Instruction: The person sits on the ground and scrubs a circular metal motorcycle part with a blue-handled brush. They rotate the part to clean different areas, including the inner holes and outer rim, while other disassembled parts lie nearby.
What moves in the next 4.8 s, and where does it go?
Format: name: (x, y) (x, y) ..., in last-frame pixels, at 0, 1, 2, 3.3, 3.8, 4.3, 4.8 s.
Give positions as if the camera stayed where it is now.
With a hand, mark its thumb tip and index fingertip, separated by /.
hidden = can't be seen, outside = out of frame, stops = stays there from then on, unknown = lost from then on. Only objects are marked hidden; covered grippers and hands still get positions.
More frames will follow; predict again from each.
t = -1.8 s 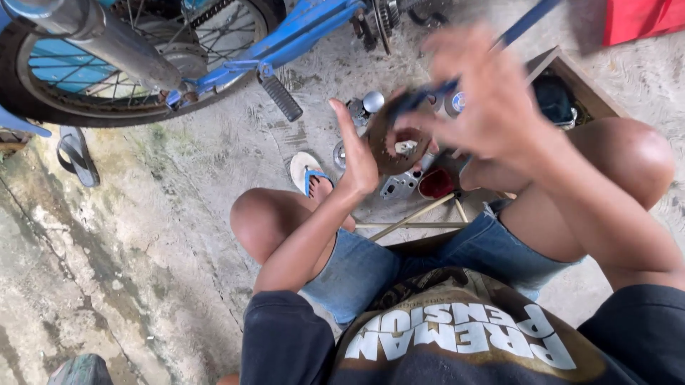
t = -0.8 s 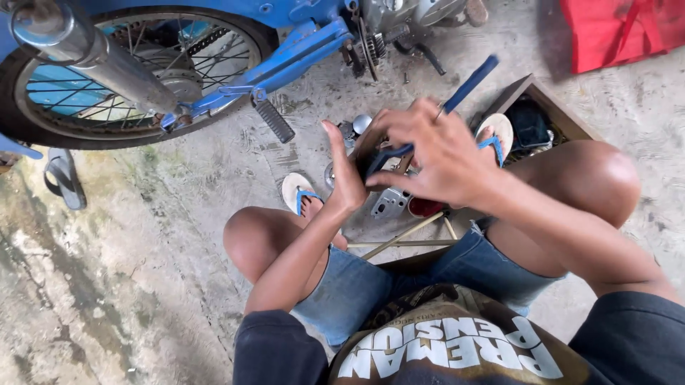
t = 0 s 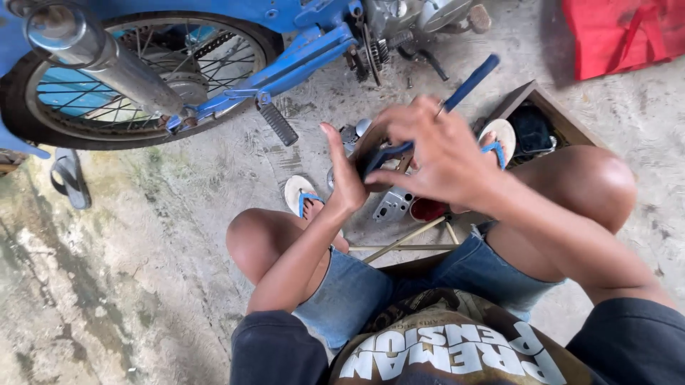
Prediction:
round metal clutch plate: (376, 152) (400, 201) (398, 198) (395, 191) stops
blue-handled brush: (433, 118) (462, 152) (457, 149) (444, 161) (438, 158) (440, 170) (437, 165)
left hand: (324, 128)/(398, 117) (368, 176)/(417, 163) (349, 170)/(405, 161) (358, 154)/(424, 164) (365, 141)/(422, 157) (367, 148)/(426, 160) (380, 162)/(410, 164)
right hand: (372, 182)/(374, 123) (401, 213)/(418, 149) (389, 198)/(425, 173) (389, 206)/(397, 168) (387, 200)/(394, 155) (389, 213)/(390, 175) (388, 214)/(395, 163)

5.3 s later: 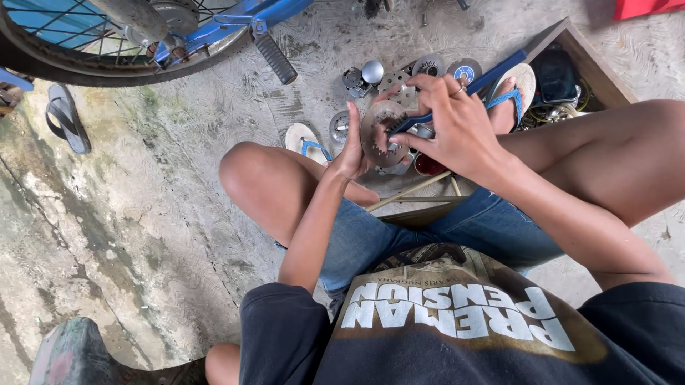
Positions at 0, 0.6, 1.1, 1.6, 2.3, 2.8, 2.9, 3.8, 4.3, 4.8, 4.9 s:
blue-handled brush: (458, 96) (467, 97) (442, 113) (429, 116) (451, 84) (423, 108) (459, 79) (424, 107) (438, 98) (459, 85) (423, 112)
left hand: (345, 97)/(397, 89) (415, 159)/(415, 106) (408, 160)/(413, 157) (421, 157)/(422, 136) (415, 157)/(415, 109) (409, 154)/(409, 121) (417, 157)/(404, 106) (409, 163)/(407, 141) (405, 157)/(412, 152) (412, 157)/(415, 134) (406, 159)/(401, 151)
right hand: (393, 137)/(412, 85) (402, 126)/(443, 95) (384, 148)/(412, 124) (373, 156)/(398, 129) (393, 120)/(423, 96) (372, 148)/(397, 120) (396, 106)/(432, 85) (371, 152)/(391, 122) (376, 139)/(404, 109) (387, 125)/(420, 92) (369, 155)/(393, 127)

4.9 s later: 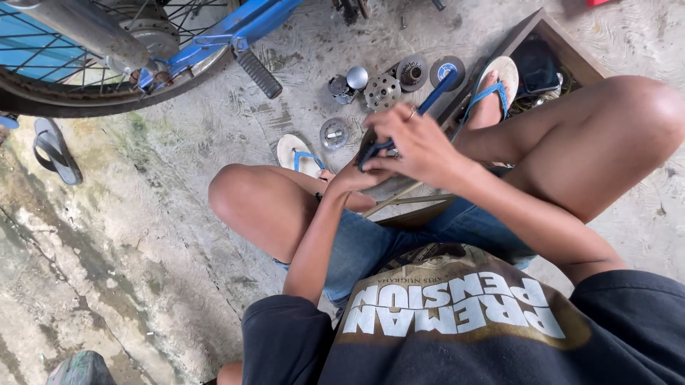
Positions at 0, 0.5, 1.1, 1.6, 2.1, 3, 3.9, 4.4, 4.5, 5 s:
round metal clutch plate: (375, 149) (385, 138) (369, 144) (375, 143) (388, 136) (386, 129) (378, 133) stops
blue-handled brush: (410, 120) (436, 100) (409, 119) (413, 114) (473, 71) (446, 100) (440, 84) (428, 94) stops
left hand: (399, 166)/(393, 158) (402, 165)/(407, 159) (404, 154)/(406, 137) (397, 161)/(395, 135) (416, 155)/(401, 107) (347, 109)/(392, 99) (346, 133)/(379, 108) (346, 132)/(372, 112) (348, 130)/(376, 112) (347, 137)/(370, 108)
right hand: (362, 167)/(383, 137) (371, 140)/(400, 106) (362, 163)/(363, 122) (369, 161)/(368, 115) (406, 99)/(442, 80) (405, 110)/(409, 103) (378, 108)/(392, 106) (378, 111)/(385, 114) (380, 109)/(386, 116) (385, 108)/(393, 113)

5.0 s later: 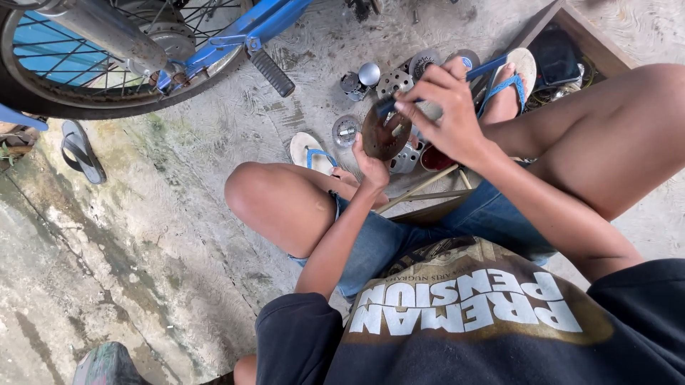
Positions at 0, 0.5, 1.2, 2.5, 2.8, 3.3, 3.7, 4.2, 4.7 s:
round metal clutch plate: (386, 129) (384, 134) (374, 129) (376, 128) (373, 131) (377, 129) (369, 141) (382, 140) (395, 133)
blue-handled brush: (444, 86) (441, 93) (418, 110) (417, 108) (410, 119) (435, 99) (417, 112) (435, 107) (446, 109)
left hand: (358, 132)/(381, 103) (354, 144)/(378, 113) (349, 138)/(369, 122) (356, 136)/(368, 119) (355, 152)/(361, 143) (359, 145)/(359, 130) (353, 148)/(353, 122) (349, 145)/(375, 115) (375, 142)/(391, 106)
right hand: (396, 102)/(404, 107) (396, 110)/(408, 117) (371, 143)/(384, 146) (370, 138)/(383, 140) (371, 148)/(379, 150) (385, 124)/(392, 126) (380, 140)/(384, 140) (394, 132)/(401, 130) (414, 133)/(411, 118)

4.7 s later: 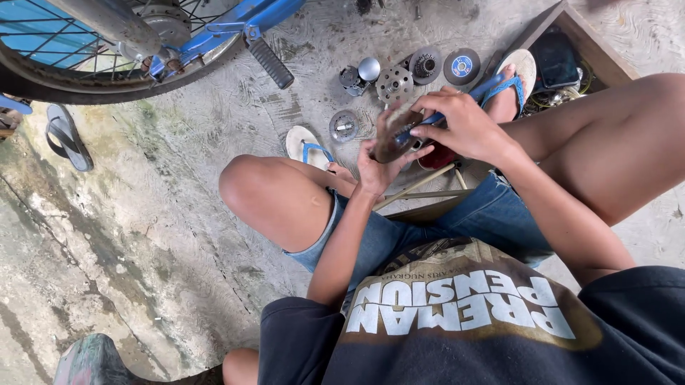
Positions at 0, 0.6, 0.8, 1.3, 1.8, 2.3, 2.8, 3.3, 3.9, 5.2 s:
round metal clutch plate: (396, 132) (393, 138) (393, 143) (389, 144) (403, 145) (394, 144) (390, 141) (392, 144) (397, 153) (391, 149)
blue-handled brush: (449, 109) (454, 100) (447, 107) (428, 126) (460, 100) (428, 138) (428, 128) (441, 116) (439, 118) (442, 113)
left hand: (375, 140)/(393, 104) (358, 130)/(387, 106) (359, 136)/(382, 125) (360, 138)/(382, 127) (371, 139)/(398, 122) (366, 135)/(390, 118) (366, 142)/(390, 126) (363, 142)/(386, 129) (374, 146)/(389, 137) (344, 147)/(387, 128)
right hand: (415, 132)/(413, 117) (400, 110)/(406, 110) (400, 125)/(408, 127) (391, 151)/(399, 150) (418, 111)/(424, 110) (390, 156)/(398, 154) (387, 149)/(394, 149) (397, 138)/(402, 140) (397, 135)/(402, 138) (402, 124)/(405, 117)

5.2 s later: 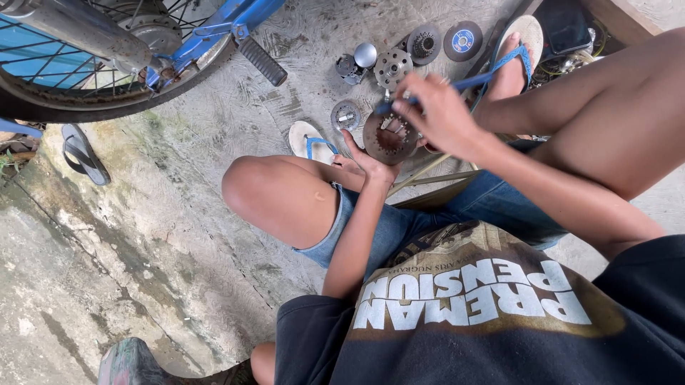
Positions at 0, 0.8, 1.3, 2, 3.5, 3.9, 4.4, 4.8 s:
blue-handled brush: (436, 93) (427, 107) (414, 133) (431, 103) (415, 131) (429, 105) (423, 109) (409, 130)
left hand: (342, 138)/(384, 114) (344, 135)/(381, 117) (358, 135)/(382, 129) (338, 128)/(384, 116) (338, 123)/(378, 119) (330, 125)/(383, 114) (333, 128)/(376, 122) (335, 128)/(374, 132)
right hand: (396, 109)/(398, 102) (388, 124)/(393, 122) (381, 153)/(384, 149) (392, 114)/(398, 110) (381, 148)/(388, 147) (395, 114)/(399, 116) (385, 121)/(392, 122) (377, 138)/(388, 140)

